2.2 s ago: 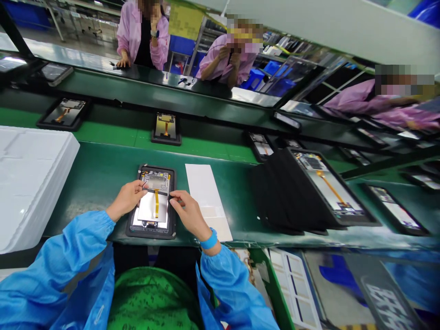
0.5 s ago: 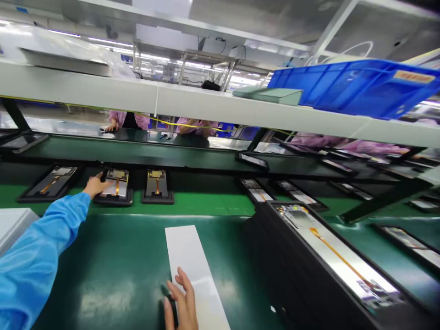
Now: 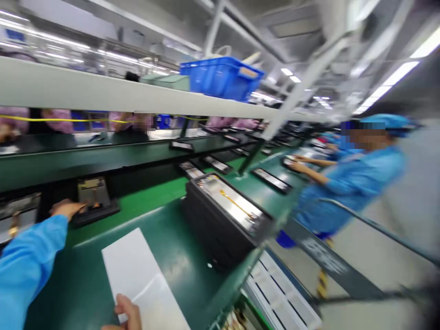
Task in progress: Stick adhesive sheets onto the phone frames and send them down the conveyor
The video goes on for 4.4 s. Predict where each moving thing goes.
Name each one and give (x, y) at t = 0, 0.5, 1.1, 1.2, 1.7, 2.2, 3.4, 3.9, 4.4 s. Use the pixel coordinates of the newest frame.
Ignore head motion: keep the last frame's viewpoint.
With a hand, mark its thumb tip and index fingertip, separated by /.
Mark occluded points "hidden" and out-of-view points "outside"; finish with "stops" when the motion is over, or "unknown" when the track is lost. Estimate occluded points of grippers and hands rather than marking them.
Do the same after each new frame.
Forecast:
black device frame with orange ribbon: (31, 271) (36, 325) outside stops

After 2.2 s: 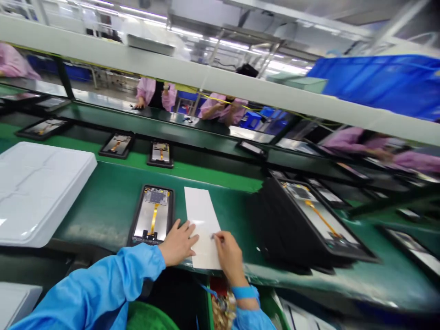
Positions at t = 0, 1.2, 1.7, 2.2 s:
left hand: (196, 254)/(199, 236) (144, 214)/(151, 206) unknown
right hand: (216, 235)/(217, 238) (155, 200)/(155, 197) unknown

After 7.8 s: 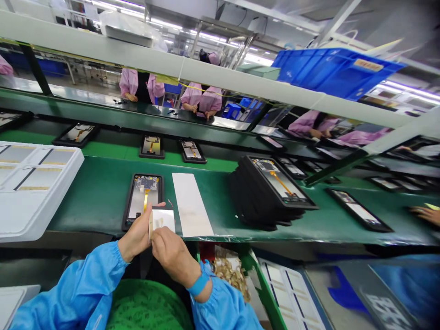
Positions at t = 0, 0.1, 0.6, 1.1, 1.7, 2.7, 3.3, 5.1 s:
black device frame with orange ribbon: (152, 146) (152, 146) (152, 146) (152, 146) (152, 146) (152, 146) (152, 146) (185, 149)
flat silver battery: (162, 224) (164, 232) (181, 241) (168, 235) (119, 213) (147, 200) (146, 201) (157, 146)
tan adhesive backing strips: (154, 226) (163, 226) (236, 268) hidden hidden hidden hidden hidden
left hand: (154, 204)/(165, 203) (157, 208)/(170, 208) (170, 213)/(187, 219) (155, 222)/(155, 211) (109, 201)/(107, 200) (143, 189)/(142, 187) (142, 190)/(141, 187) (182, 149)/(177, 148)
right hand: (154, 238)/(150, 240) (174, 228)/(169, 230) (235, 269)/(233, 271) (175, 237)/(171, 223) (147, 196)/(145, 197) (170, 191)/(167, 189) (158, 203)/(151, 202) (195, 156)/(195, 156)

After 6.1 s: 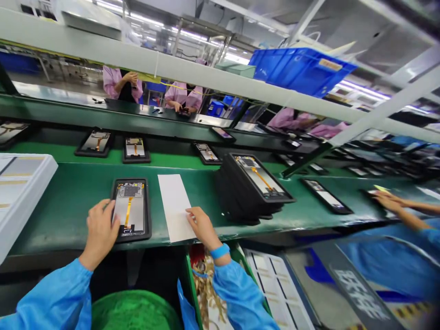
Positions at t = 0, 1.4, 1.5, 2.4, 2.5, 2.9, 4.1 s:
left hand: (120, 217)/(118, 203) (166, 230)/(170, 217) (147, 225)/(155, 216) (122, 206)/(127, 198) (125, 206)/(128, 197) (124, 203)/(126, 198) (75, 203)/(77, 199)
right hand: (189, 216)/(185, 212) (164, 196)/(164, 198) (148, 192)/(148, 194) (129, 192)/(129, 194) (130, 193)/(129, 194) (130, 190)/(131, 189) (123, 221)/(115, 212)

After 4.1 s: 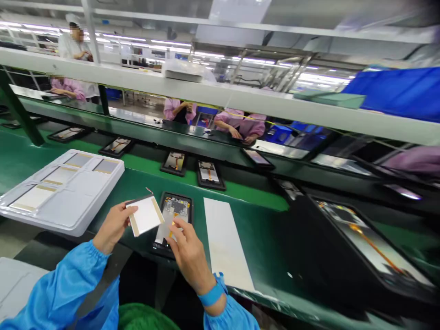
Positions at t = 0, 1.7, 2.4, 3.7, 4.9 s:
flat silver battery: (145, 215) (186, 258) (204, 285) (155, 238) (171, 230)
tan adhesive backing strips: (157, 210) (179, 264) outside hidden hidden
left hand: (138, 206)/(137, 204) (184, 237)/(190, 234) (199, 249)/(216, 262) (154, 218)/(151, 218) (172, 214)/(168, 212)
right hand: (174, 238)/(168, 227) (179, 286)/(173, 276) outside (184, 211)/(180, 211) (190, 216)/(187, 213)

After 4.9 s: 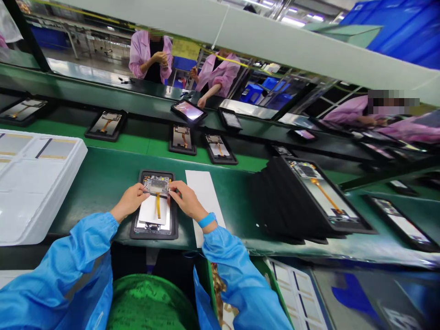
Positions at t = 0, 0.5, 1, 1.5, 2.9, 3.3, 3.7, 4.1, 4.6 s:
black device frame with orange ribbon: (182, 138) (182, 138) (182, 138) (182, 138) (210, 140) (199, 150) (160, 205) stops
flat silver battery: (153, 209) (154, 208) (155, 208) (154, 209) (175, 141) stops
left hand: (152, 195)/(147, 193) (151, 195)/(147, 193) (150, 195)/(147, 194) (148, 195)/(146, 192) (200, 139)/(195, 137) (186, 144)/(181, 136) (147, 200)/(143, 189) (196, 237)/(204, 226) (196, 238)/(202, 225)
right hand: (172, 193)/(168, 190) (174, 206)/(169, 205) (167, 214)/(162, 211) (166, 216)/(161, 213) (223, 206)/(221, 199) (229, 205)/(225, 200) (216, 226)/(211, 220) (211, 220)/(208, 217) (211, 222)/(207, 218)

